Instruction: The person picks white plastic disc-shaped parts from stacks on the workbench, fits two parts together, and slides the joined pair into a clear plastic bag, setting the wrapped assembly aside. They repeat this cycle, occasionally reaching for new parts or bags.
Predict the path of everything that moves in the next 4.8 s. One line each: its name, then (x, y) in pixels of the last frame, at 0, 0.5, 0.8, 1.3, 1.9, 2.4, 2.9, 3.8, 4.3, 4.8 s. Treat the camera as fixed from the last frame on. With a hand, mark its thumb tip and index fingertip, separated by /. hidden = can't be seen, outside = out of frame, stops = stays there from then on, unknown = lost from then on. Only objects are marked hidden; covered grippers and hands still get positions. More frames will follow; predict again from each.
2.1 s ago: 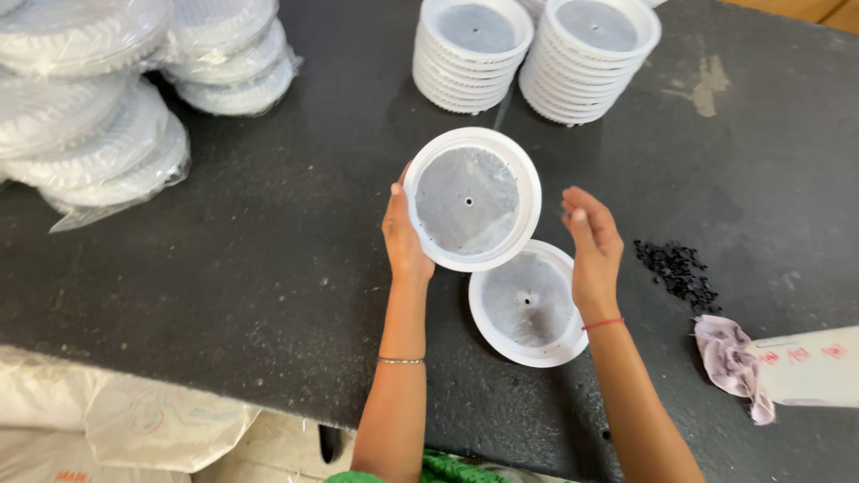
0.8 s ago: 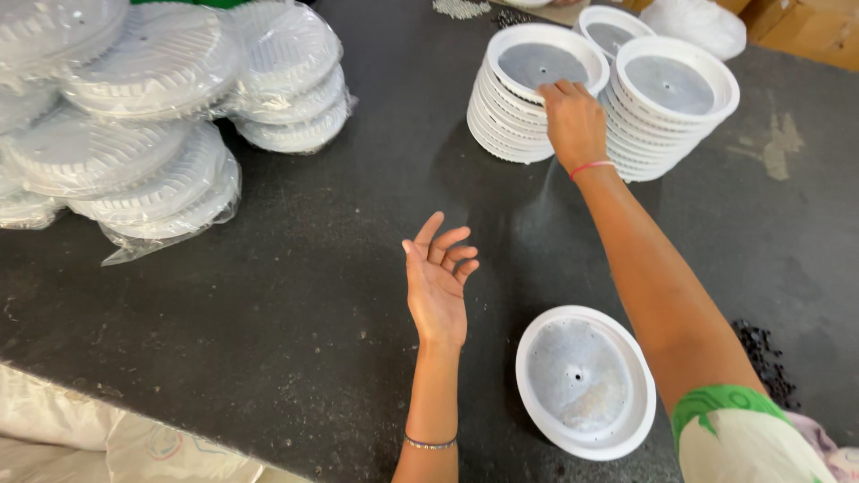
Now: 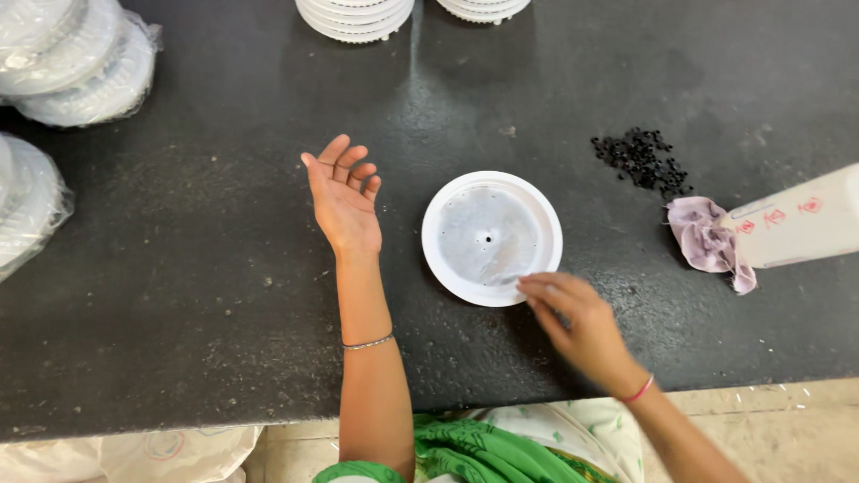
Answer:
white plastic disc with grey inside: (491, 239) (491, 239) (491, 239) (491, 239) (482, 196) (470, 211) (472, 217) (473, 238) stops
pile of small black plugs: (642, 161) (642, 161) (642, 161) (642, 161) (642, 161) (649, 164) (664, 168) (633, 172) (622, 177) (622, 177)
left hand: (304, 160)/(343, 140) (324, 163)/(360, 151) (331, 161)/(364, 152) (335, 159)/(366, 154) (369, 150)/(414, 151) (418, 175)/(423, 177) (420, 177)/(428, 178) (432, 187)/(436, 191) stops
right hand: (533, 304)/(521, 287) (480, 382)/(467, 363) (483, 365)/(469, 345) (531, 330)/(523, 312) (533, 234)/(524, 216) (607, 162)/(608, 153) (583, 195)/(582, 167) (680, 180)/(682, 158) (646, 210)/(639, 189) (610, 216)/(616, 209)

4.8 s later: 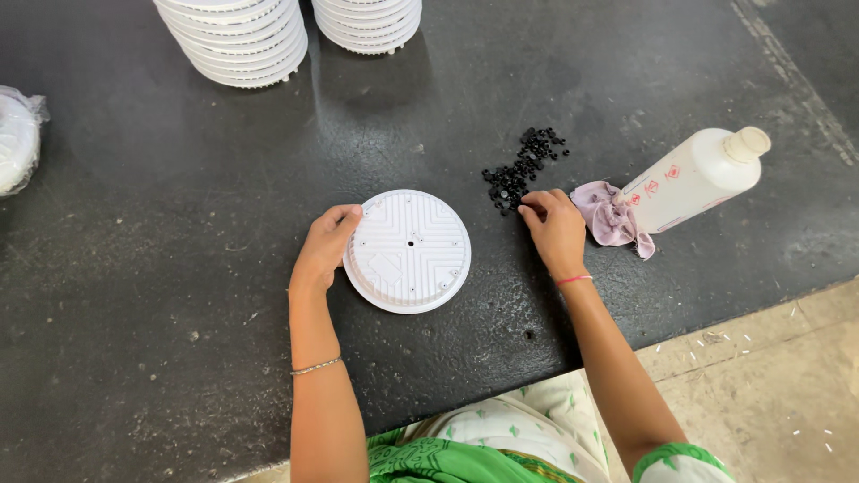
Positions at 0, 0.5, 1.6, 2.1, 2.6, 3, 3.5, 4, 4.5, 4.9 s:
white plastic disc with grey inside: (408, 251) (407, 250) (406, 250) (415, 247) (416, 247) (417, 248) (414, 246) (417, 242) (399, 231) (339, 135)
small black plug: hidden hidden (532, 234) (495, 226) (416, 242) (417, 242) (418, 240) (412, 236) (406, 233) (336, 157)
left hand: (358, 210)/(365, 213) (358, 209)/(364, 214) (356, 208)/(363, 214) (363, 209)/(368, 210) (370, 206)/(374, 209) (371, 205)/(376, 209) (377, 206)/(373, 203) (392, 205)/(381, 192) (372, 202)/(364, 181) (282, 185)/(255, 163)
right hand: (522, 207)/(526, 200) (530, 213)/(530, 206) (535, 238)/(535, 225) (500, 230)/(500, 217) (422, 247)/(415, 236) (422, 248)/(417, 237) (424, 234)/(416, 191) (430, 239)/(407, 176) (467, 198)/(450, 188) (413, 149)/(404, 135)

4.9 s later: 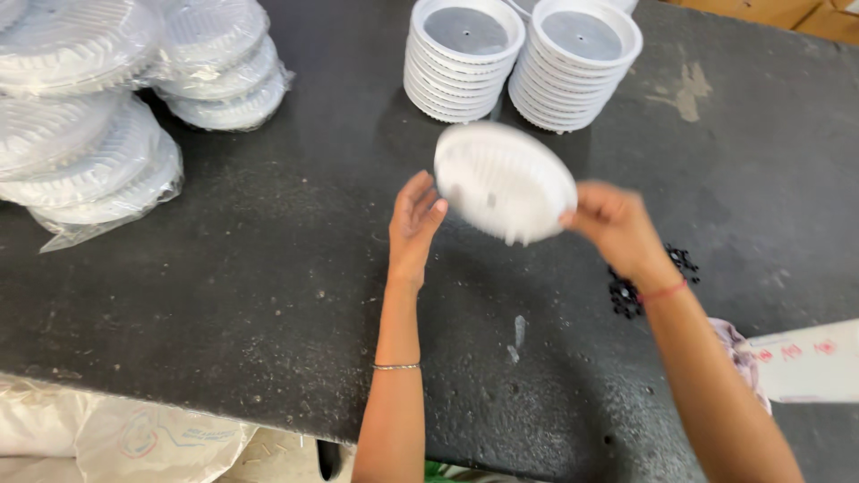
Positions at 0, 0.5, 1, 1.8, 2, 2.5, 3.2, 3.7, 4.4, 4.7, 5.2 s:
white plastic disc with grey inside: (505, 184) (480, 3) (475, 21) stops
white plastic disc with grey inside: outside outside outside outside outside outside (437, 336) (494, 330) (492, 325) (502, 315) (482, 312)
white plastic disc with grey inside: hidden hidden hidden outside outside (178, 155) (468, 326) (514, 333) (522, 330) (527, 319) (508, 315)
clear plastic bag: hidden outside outside outside outside outside (463, 341) (521, 341) (527, 337) (534, 325) (512, 322)
left hand: (441, 205)/(424, 179) (423, 193)/(417, 185) (432, 197)/(426, 190) outside outside outside (439, 249)/(420, 259) (501, 315)/(502, 278) (478, 289)/(470, 274) (495, 333)/(508, 301) (450, 308)/(458, 303)
right hand: (563, 220)/(559, 205) (495, 45)/(483, 33) (482, 73)/(473, 41) (513, 303)/(509, 299) (509, 307)/(505, 301) (505, 309)/(498, 303) (462, 383)/(478, 298) (518, 333)/(519, 296) (547, 323)/(556, 301) (512, 350)/(525, 307) (530, 319)/(527, 308)

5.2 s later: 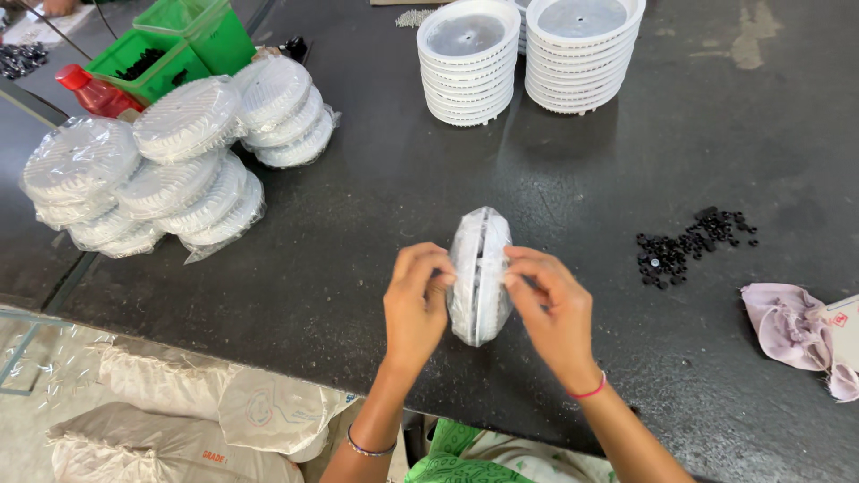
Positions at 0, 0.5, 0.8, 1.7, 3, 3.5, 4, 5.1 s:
white plastic disc with grey inside: (468, 276) (461, 298) (479, 303) (508, 302) hidden (534, 271) (547, 291) (532, 331)
white plastic disc with grey inside: (493, 278) (495, 300) (500, 304) (511, 311) (567, 280) (520, 285) (535, 301) hidden
clear plastic bag: (479, 276) (480, 289) (480, 298) (430, 283) (240, 399) hidden hidden hidden
left hand: (440, 275)/(443, 269) (446, 257)/(446, 255) (483, 267)/(482, 260) (379, 259)/(384, 262) (243, 389)/(222, 380) (411, 232)/(407, 223) (498, 247)/(506, 240) (484, 273)/(488, 277)
right hand: (515, 280)/(512, 271) (547, 279)/(538, 267) (528, 314)/(544, 250) (576, 304)/(571, 308) (632, 299)/(631, 306) (584, 314)/(583, 309) (654, 296)/(658, 287) (641, 309)/(645, 301)

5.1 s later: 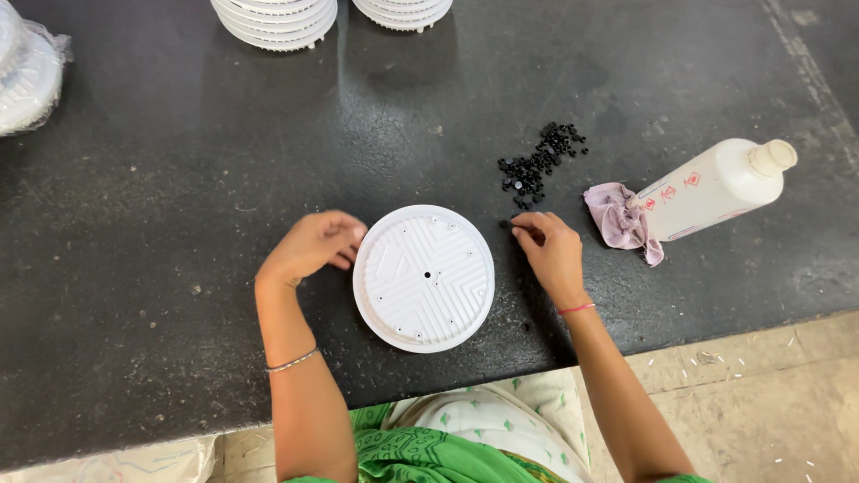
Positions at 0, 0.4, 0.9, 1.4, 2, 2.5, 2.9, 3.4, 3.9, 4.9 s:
white plastic disc with grey inside: (424, 278) (430, 274) (431, 270) (431, 248) (430, 242) (430, 242) (429, 243) (427, 241) (363, 252) (287, 177)
small black plug: (505, 223) (505, 223) (505, 223) (468, 228) (429, 234) (431, 235) (431, 234) (430, 232) (361, 246) hidden
left hand: (361, 230)/(365, 232) (387, 218)/(389, 214) (386, 214)/(387, 214) (372, 214)/(370, 217) (371, 215)/(370, 225) (369, 214)/(369, 224) (370, 217)/(367, 226) (349, 187)/(350, 196) (308, 196)/(320, 211) (208, 210)/(187, 208)
right hand: (516, 229)/(518, 221) (508, 222)/(509, 213) (509, 242)/(505, 235) (503, 204)/(498, 196) (439, 242)/(430, 227) (447, 239)/(436, 227) (468, 251)/(433, 238) (491, 234)/(482, 198) (465, 264)/(461, 241) (509, 250)/(509, 236)

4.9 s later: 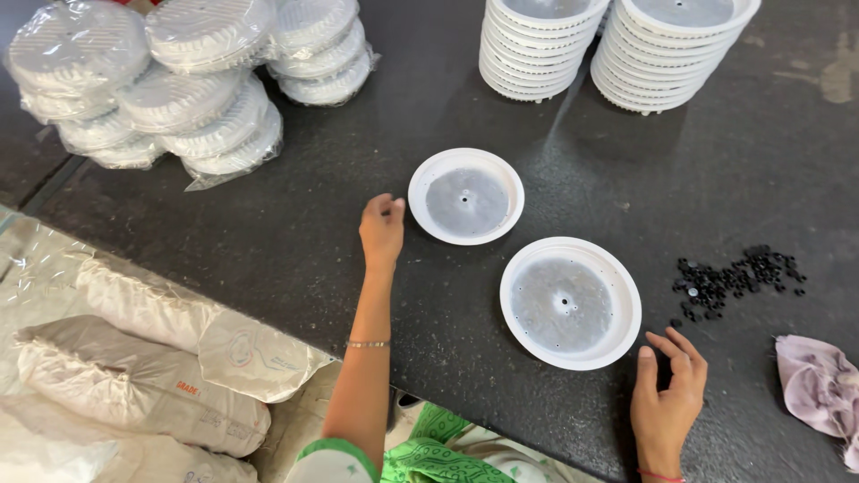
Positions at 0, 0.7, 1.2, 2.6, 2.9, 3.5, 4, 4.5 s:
white plastic disc with grey inside: (466, 196) (487, 150) (466, 128) outside outside outside hidden hidden
left hand: (400, 198)/(387, 191) (441, 167)/(433, 164) (423, 156)/(415, 155) (433, 169)/(401, 141) (434, 169)/(408, 142) (439, 175)/(421, 149) (488, 188)/(492, 179) (482, 190)/(489, 187)
right hand: (645, 352)/(652, 338) (537, 233)/(526, 216) (502, 183)/(490, 172) outside (562, 14)/(554, 3) (514, 170)/(497, 148) (519, 410)/(513, 383) (535, 404)/(530, 378)

